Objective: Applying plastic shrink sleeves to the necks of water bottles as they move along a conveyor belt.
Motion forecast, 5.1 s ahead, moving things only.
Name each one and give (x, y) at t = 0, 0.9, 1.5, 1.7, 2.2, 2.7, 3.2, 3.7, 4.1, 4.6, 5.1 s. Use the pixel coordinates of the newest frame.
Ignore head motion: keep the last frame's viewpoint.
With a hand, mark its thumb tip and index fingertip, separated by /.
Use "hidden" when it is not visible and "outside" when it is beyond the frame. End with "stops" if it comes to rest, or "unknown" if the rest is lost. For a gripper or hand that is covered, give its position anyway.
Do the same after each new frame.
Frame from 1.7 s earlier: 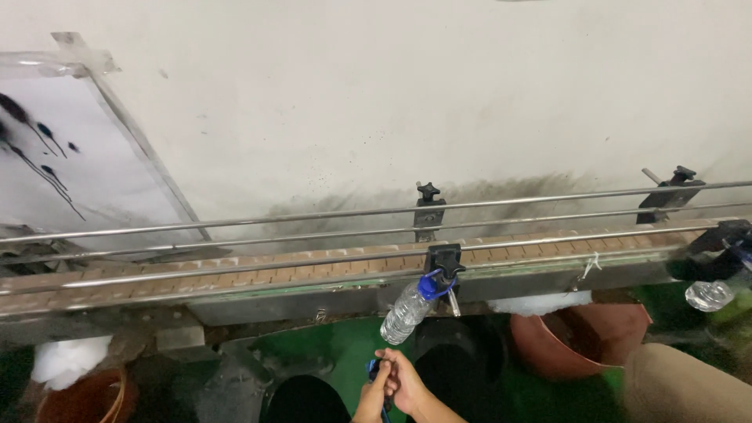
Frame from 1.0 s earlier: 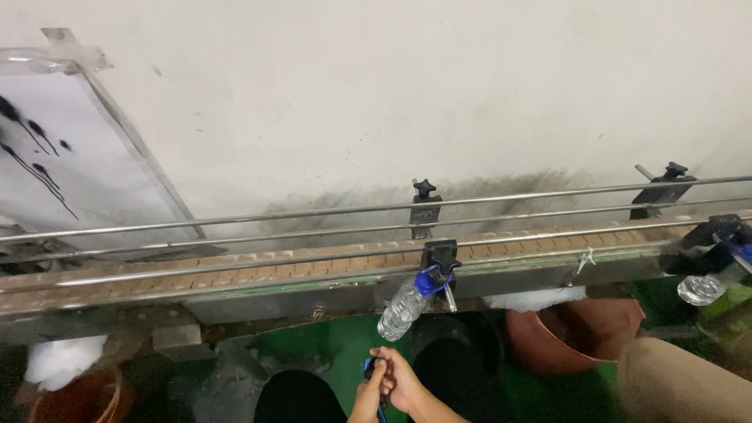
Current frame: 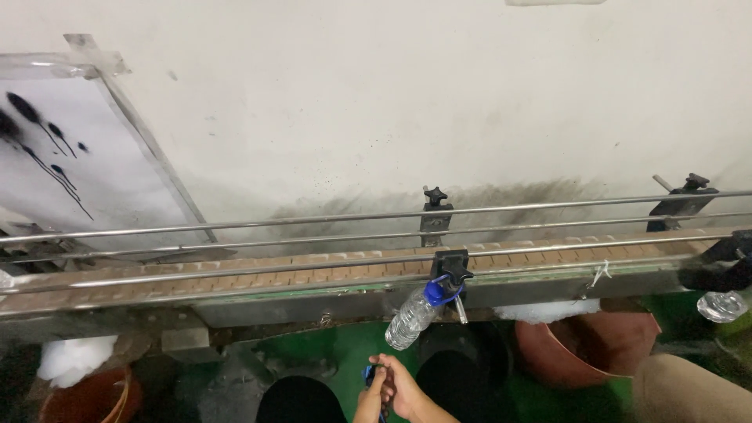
stack of blue shrink sleeves: (372, 382) (374, 385) (341, 375) (332, 379) (331, 381) (332, 384) (368, 388) (371, 375) (366, 377) (337, 369) (195, 218)
blue shrink sleeve: hidden hidden hidden hidden hidden hidden hidden hidden (387, 361) (365, 334) (321, 145)
left hand: (384, 367)/(389, 393) (384, 367)/(391, 393) (340, 358)/(354, 363) (330, 364)/(343, 364) (324, 364)/(334, 363) (327, 364)/(336, 364) (368, 370)/(373, 366) (378, 362)/(380, 368) (375, 362)/(379, 368) (352, 351)/(350, 363) (245, 219)/(186, 206)
right hand: (380, 355)/(369, 359) (382, 358)/(372, 362) (352, 414)/(358, 409) outside/(345, 422) outside/(338, 421) outside/(346, 420) (371, 377)/(382, 368) (385, 375)/(384, 376) (384, 368)/(384, 376) (358, 349)/(359, 344) (304, 177)/(308, 132)

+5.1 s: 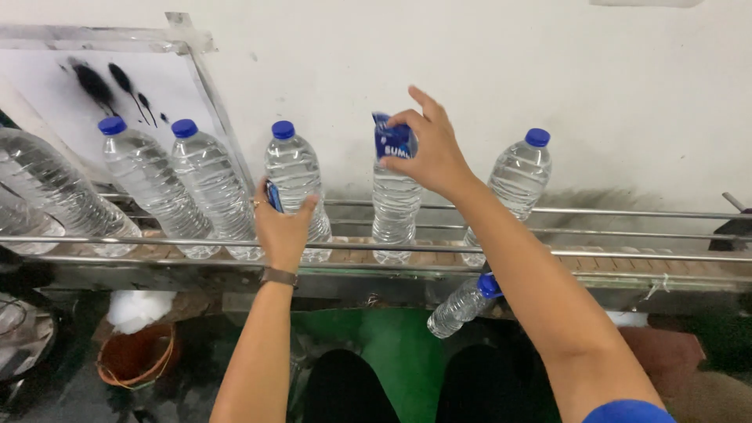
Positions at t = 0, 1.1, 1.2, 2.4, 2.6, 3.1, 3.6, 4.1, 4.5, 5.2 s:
stack of blue shrink sleeves: (274, 197) (408, 386) (410, 389) (408, 382) (406, 383) (407, 385) (426, 343) (441, 366) (425, 375) (418, 351)
blue shrink sleeve: (394, 137) (519, 190) (519, 190) (519, 190) (519, 190) (519, 190) (519, 190) (519, 190) (519, 190) hidden
blue shrink sleeve: hidden hidden (425, 377) (492, 164) (520, 172) (598, 168) (739, 155) stops
blue shrink sleeve: hidden hidden hidden hidden hidden hidden (452, 317) (580, 91) (576, 129) (741, 159)
left hand: (319, 203)/(267, 185) (418, 368)/(416, 374) (421, 367)/(421, 378) (416, 374)/(415, 379) (416, 376)/(412, 379) (417, 374)/(414, 378) (438, 322)/(433, 313) (453, 346)/(455, 339) (439, 358)/(426, 348) (423, 326)/(423, 325)
right hand: (383, 168)/(392, 125) (419, 368)/(435, 355) (423, 375)/(438, 377) (444, 185)/(498, 123) (464, 187)/(526, 139) (514, 192)/(589, 154) (452, 319)/(463, 319) (481, 148)/(489, 144) (499, 176)/(542, 110) (446, 317)/(456, 312)

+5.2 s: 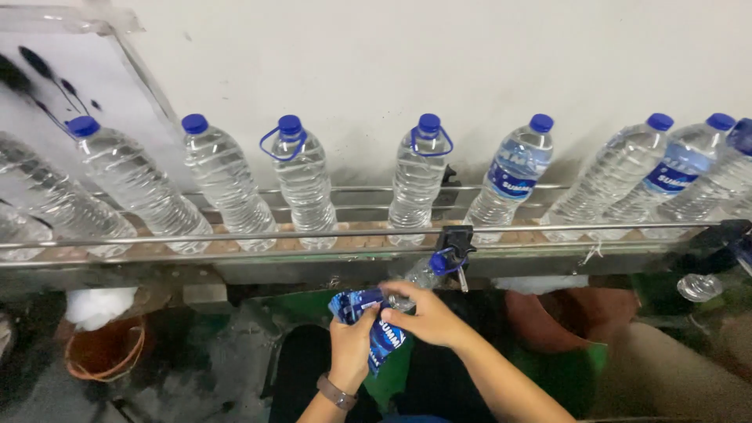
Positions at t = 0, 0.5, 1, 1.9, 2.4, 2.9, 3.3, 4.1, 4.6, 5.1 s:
stack of blue shrink sleeves: (371, 327) (380, 355) (378, 349) (353, 330) (371, 347) (375, 347) (359, 336) (366, 362) (352, 349) (355, 362)
blue shrink sleeve: (376, 301) (344, 128) (386, 156) (552, 179) (552, 179) (552, 179) (552, 179) (552, 179) hidden hidden
blue shrink sleeve: hidden hidden hidden (349, 313) (369, 140) (431, 174) (545, 187) stops
blue shrink sleeve: hidden hidden hidden hidden hidden hidden (369, 311) (355, 154) (412, 173) (465, 166)
left hand: (376, 304)/(376, 303) (389, 339)/(390, 322) (391, 340)/(379, 330) (353, 298)/(363, 303) (379, 333)/(371, 327) (383, 331)/(376, 325) (357, 309)/(363, 303) (375, 351)/(369, 344) (355, 327)/(356, 325) (360, 349)/(356, 345)
right hand: (395, 295)/(405, 290) (357, 153)/(368, 145) (394, 170)/(431, 98) (382, 303)/(372, 298) (371, 159)/(388, 111) (416, 190)/(470, 141) (373, 315)/(369, 310) (344, 174)/(388, 117) (398, 191)/(448, 139) (445, 189)/(505, 145)

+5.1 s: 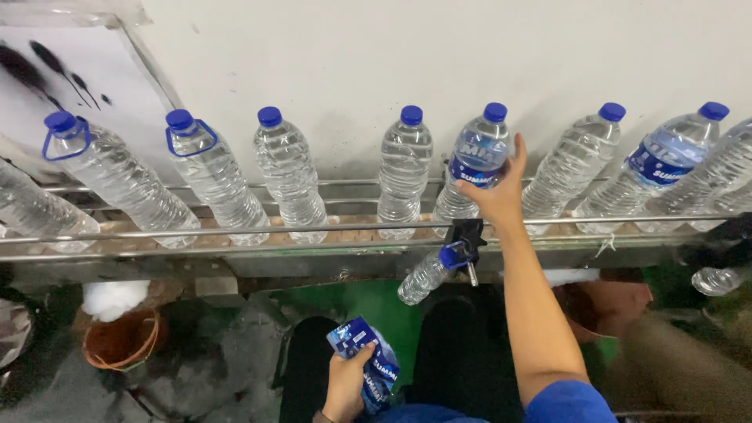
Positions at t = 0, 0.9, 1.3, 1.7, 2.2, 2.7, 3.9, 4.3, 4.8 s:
stack of blue shrink sleeves: (367, 358) (374, 349) (367, 348) (367, 324) (367, 334) (385, 349) (365, 349) (384, 378) (385, 368)
blue shrink sleeve: (478, 160) (571, 166) (571, 166) (571, 166) (571, 166) (571, 166) hidden hidden hidden
blue shrink sleeve: hidden (372, 118) (420, 148) (463, 167) (684, 172) (684, 172) (684, 172) (684, 172) hidden
blue shrink sleeve: hidden hidden hidden hidden (385, 283) (393, 150) (536, 177) stops
blue shrink sleeve: hidden hidden hidden hidden hidden hidden (383, 325) (325, 97) (384, 120)
left hand: (371, 345)/(367, 341) (383, 335)/(375, 327) (377, 338)/(370, 331) (375, 308)/(371, 303) (375, 309)/(377, 307) (392, 337)/(387, 329) (363, 324)/(362, 316) (389, 360)/(398, 352) (390, 357)/(387, 350)
right hand: (457, 184)/(517, 138) (366, 141)/(369, 108) (403, 172)/(455, 101) (440, 194)/(507, 136) (400, 274)/(392, 273) (383, 169)/(389, 114) (377, 318)/(390, 330) (324, 132)/(331, 127) (366, 147)/(382, 102)

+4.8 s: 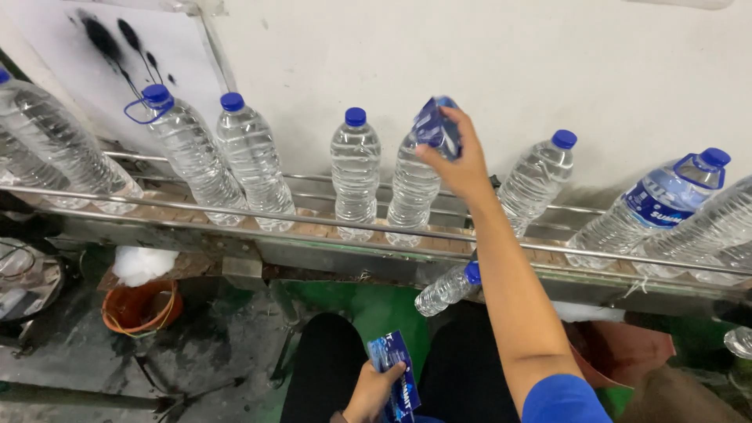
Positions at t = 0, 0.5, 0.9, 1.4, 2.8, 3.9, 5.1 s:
stack of blue shrink sleeves: (395, 371) (395, 372) (395, 367) (389, 337) (368, 355) (388, 369) (379, 359)
blue shrink sleeve: (437, 127) (468, 153) (511, 177) (561, 188) (561, 188) hidden hidden
blue shrink sleeve: hidden hidden hidden (408, 318) (528, 191) stops
blue shrink sleeve: hidden hidden hidden hidden (387, 317) (435, 180) (721, 196)
left hand: (402, 361)/(399, 354) (403, 366)/(400, 363) (404, 359)/(397, 353) (399, 314)/(400, 313) (364, 323)/(370, 320) (398, 360)/(400, 349) (395, 341)/(392, 343)
right hand: (417, 150)/(438, 110) (452, 174)/(495, 104) (484, 196)/(549, 155) (409, 321)/(406, 314) (379, 330)/(377, 330) (406, 203)/(463, 164) (398, 347)/(397, 351)

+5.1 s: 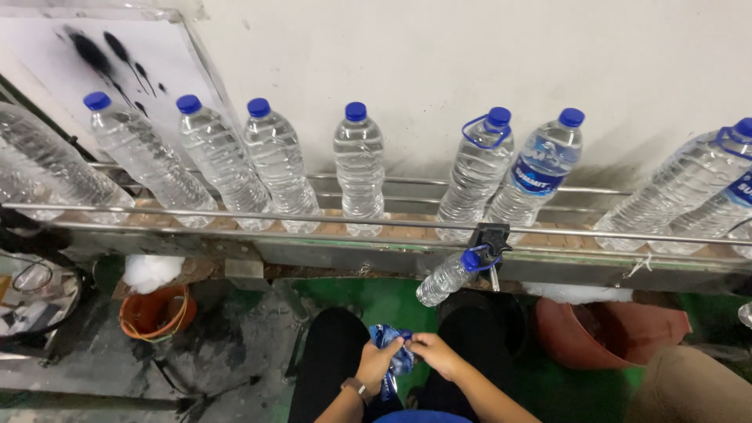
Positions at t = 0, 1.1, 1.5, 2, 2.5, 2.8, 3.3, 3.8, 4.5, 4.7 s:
stack of blue shrink sleeves: (387, 356) (393, 351) (390, 348) (392, 338) (400, 347) (391, 344) (395, 348) (399, 353) (409, 355) (409, 354)
blue shrink sleeve: (398, 345) (509, 139) (557, 163) (627, 166) (627, 166) (627, 166) (627, 166) (627, 166) (627, 166) hidden
blue shrink sleeve: hidden hidden hidden (418, 309) (482, 124) (539, 127) (621, 164) stops
blue shrink sleeve: hidden hidden hidden hidden hidden hidden hidden (465, 105) (490, 144) (497, 166)
left hand: (402, 337)/(399, 339) (400, 343)/(398, 340) (399, 332)/(397, 331) (402, 310)/(404, 313) (410, 335)/(411, 331) (399, 332)/(398, 330) (400, 323)/(400, 320) (405, 339)/(408, 326) (416, 341)/(414, 335) (416, 340)/(414, 336)
right hand: (406, 343)/(406, 347) (458, 158)/(533, 107) (493, 185)/(585, 144) (430, 306)/(425, 306) (458, 153)/(484, 105) (487, 165)/(564, 104) (427, 293)/(442, 266) (430, 146)/(427, 141) (465, 166)/(526, 100) (474, 182)/(538, 135)

